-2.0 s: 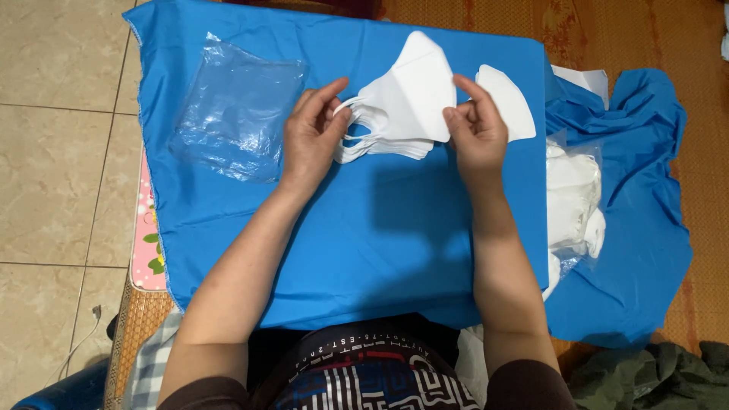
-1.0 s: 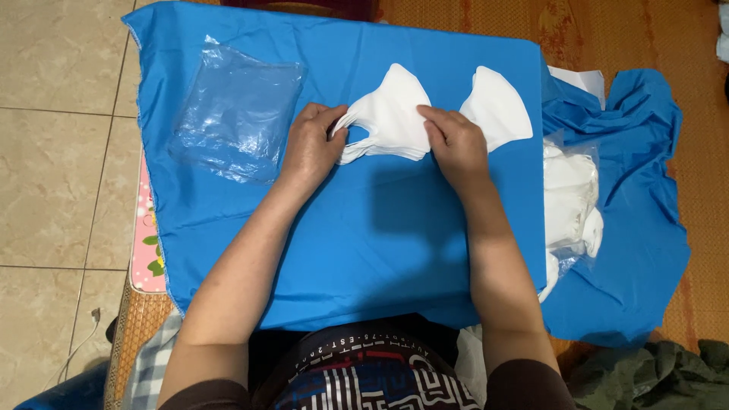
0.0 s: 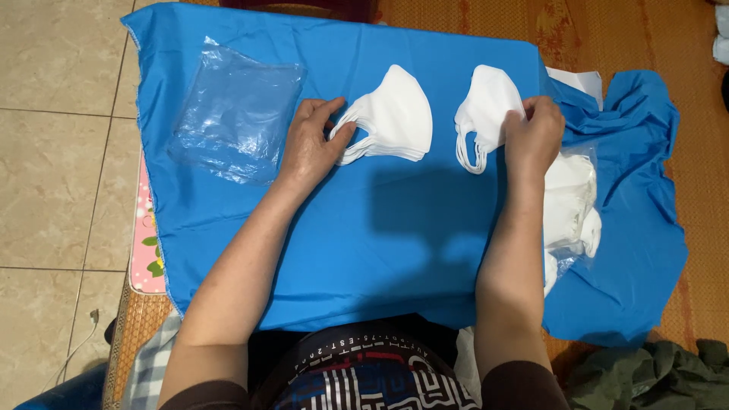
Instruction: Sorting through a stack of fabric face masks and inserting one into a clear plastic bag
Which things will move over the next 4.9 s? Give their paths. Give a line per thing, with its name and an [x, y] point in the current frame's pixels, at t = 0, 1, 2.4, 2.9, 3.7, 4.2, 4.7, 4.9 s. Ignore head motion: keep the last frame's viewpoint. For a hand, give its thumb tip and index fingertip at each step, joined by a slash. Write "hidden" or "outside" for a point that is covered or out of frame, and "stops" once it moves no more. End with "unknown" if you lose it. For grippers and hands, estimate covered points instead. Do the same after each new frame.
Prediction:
white fabric face mask: [491, 106] [405, 95] [396, 110] [396, 110] [396, 110] hidden hidden hidden
white fabric face mask: hidden [493, 107] [493, 107] [491, 106] [489, 84] [408, 91] [395, 107] [395, 108]
left hand: [351, 123]/[342, 101] [340, 107]/[334, 74] [354, 128]/[341, 106] [352, 119]/[341, 101] [354, 115]/[343, 89] [352, 115]/[339, 73] [349, 127]/[349, 99] [348, 132]/[348, 103]
right hand: [515, 116]/[525, 110] [440, 115]/[453, 79] [506, 112]/[519, 90] [502, 121]/[528, 91] [517, 94]/[518, 92] [442, 116]/[456, 73] [427, 123]/[424, 98] [425, 124]/[416, 106]

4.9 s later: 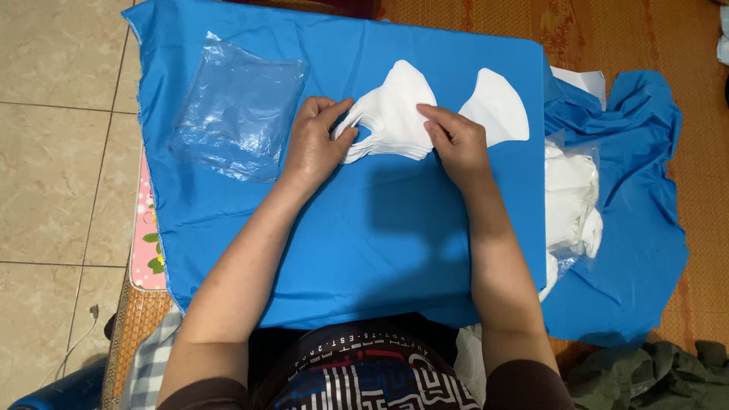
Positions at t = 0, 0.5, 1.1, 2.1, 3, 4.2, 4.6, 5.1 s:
white fabric face mask: [497, 107] [497, 107] [497, 107] [497, 103] [406, 96] [402, 105] [402, 105] hidden
white fabric face mask: hidden hidden hidden hidden [495, 106] [495, 106] [488, 107] [431, 96]
left hand: [350, 129]/[350, 100] [350, 131]/[347, 103] [354, 113]/[340, 93] [355, 117]/[343, 90] [347, 113]/[344, 77] [356, 117]/[347, 89] [362, 122]/[360, 92] [383, 144]/[340, 61]
right hand: [428, 122]/[419, 104] [452, 110]/[451, 93] [502, 121]/[528, 104] [520, 112]/[524, 106] [439, 111]/[448, 80] [509, 122]/[539, 92] [517, 115]/[521, 109] [463, 116]/[462, 98]

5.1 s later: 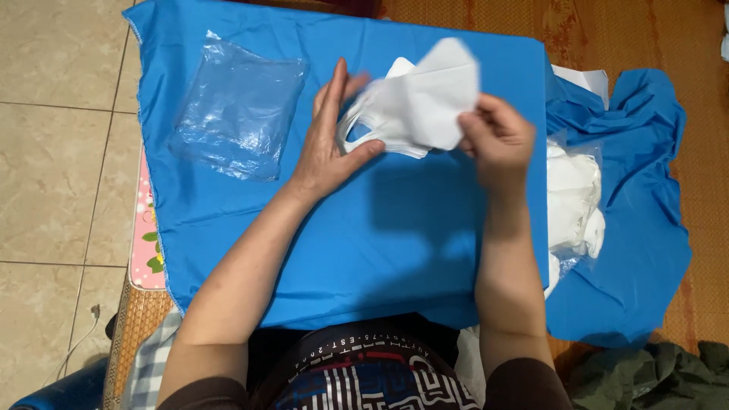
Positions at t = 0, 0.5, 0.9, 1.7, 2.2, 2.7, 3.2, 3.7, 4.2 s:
white fabric face mask: [431, 97] [406, 96] [400, 103] hidden hidden hidden hidden hidden hidden
stack of white face masks: [394, 137] [394, 137] [394, 137] [406, 114] [413, 110] [401, 113] [400, 116] stops
left hand: [383, 145]/[339, 62] [349, 110]/[346, 81] [354, 123]/[344, 90] [411, 94]/[377, 84] [416, 122]/[403, 90] [399, 139]/[389, 88] [397, 140]/[389, 89] [397, 141]/[391, 92] [398, 137]/[389, 98]
right hand: [463, 117]/[462, 98] [440, 107]/[446, 81] [434, 111]/[433, 91] [430, 121]/[438, 87] [421, 130]/[452, 71] [404, 138]/[426, 82] [404, 141]/[443, 78] [397, 144]/[435, 80] [403, 138]/[415, 93]

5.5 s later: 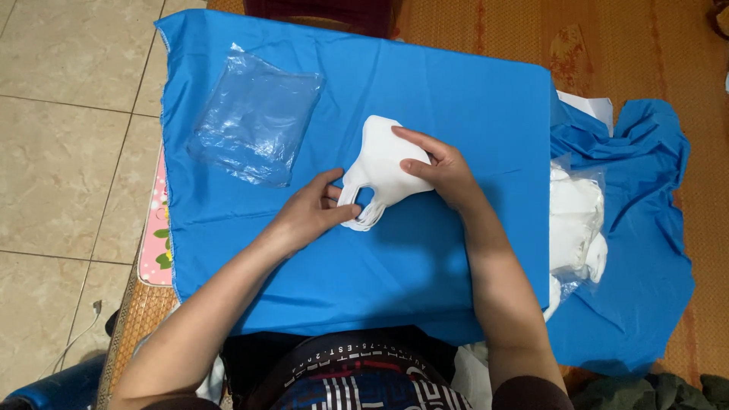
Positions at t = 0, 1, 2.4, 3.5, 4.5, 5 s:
stack of white face masks: [388, 163] [386, 165] [379, 173] [384, 159] [381, 157] [383, 149]
clear plastic bag: [257, 118] [274, 98] [365, 99] [367, 93] [369, 97] [375, 92]
left hand: [360, 209]/[339, 175] [274, 121]/[282, 101] [351, 126]/[354, 114] [356, 136]/[330, 82] [356, 143]/[331, 117] [338, 151]/[339, 128]
right hand: [402, 164]/[400, 126] [397, 164]/[389, 138] [393, 170]/[379, 157] [398, 156]/[392, 133] [399, 156]/[396, 133] [401, 147]/[402, 126]

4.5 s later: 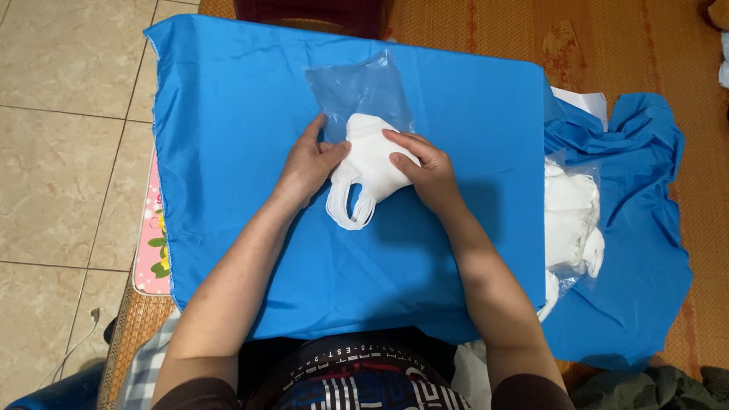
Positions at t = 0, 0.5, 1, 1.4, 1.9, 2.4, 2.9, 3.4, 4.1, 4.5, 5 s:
stack of white face masks: [375, 157] [376, 149] [375, 149] [367, 150] [359, 140] [367, 124] [375, 119] [365, 103] [343, 84] [358, 95] [359, 96]
left hand: [349, 144]/[324, 119] [332, 152]/[332, 129] [359, 145]/[354, 143] [348, 147]/[348, 143] [343, 136]/[347, 142] [328, 135]/[334, 132] [334, 141]/[338, 129] [339, 155]/[321, 106] [341, 166]/[345, 102] [339, 174]/[359, 117] [352, 167]/[353, 116]
right hand: [392, 156]/[388, 134] [394, 147]/[394, 126] [395, 149]/[392, 131] [379, 203]/[370, 136] [386, 141]/[358, 123] [380, 132]/[349, 115] [391, 133]/[355, 110] [375, 117]/[338, 87] [371, 105]/[313, 75] [382, 121]/[335, 80] [377, 128]/[345, 85]

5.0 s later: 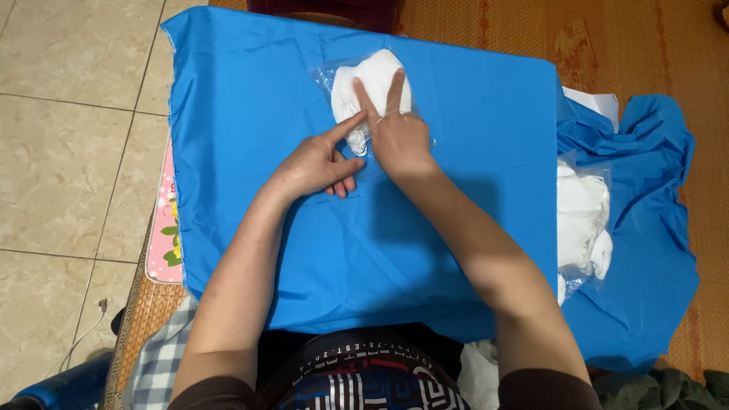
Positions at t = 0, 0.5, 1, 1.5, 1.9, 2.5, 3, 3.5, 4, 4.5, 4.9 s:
stack of white face masks: [372, 92] [377, 97] [377, 100] [376, 100] [372, 102] [374, 108] [374, 108] [374, 108] [374, 108] [371, 113] [372, 114]
left hand: [364, 164]/[367, 113] [363, 133]/[349, 97] [358, 153]/[363, 112] [371, 123]/[369, 91] [364, 132]/[367, 99] [368, 128]/[382, 97] [357, 154]/[362, 121] [348, 161]/[352, 151] [371, 186]/[355, 153] [346, 143]/[335, 142] [362, 143]/[350, 120]
right hand: [388, 125]/[358, 81] [411, 141]/[388, 109] [403, 144]/[383, 120] [393, 142]/[387, 124] [396, 151]/[387, 128] [384, 202]/[377, 177] [399, 192]/[390, 162] [415, 188]/[399, 166] [408, 169]/[404, 164] [401, 137]/[404, 137] [404, 133]/[415, 121]

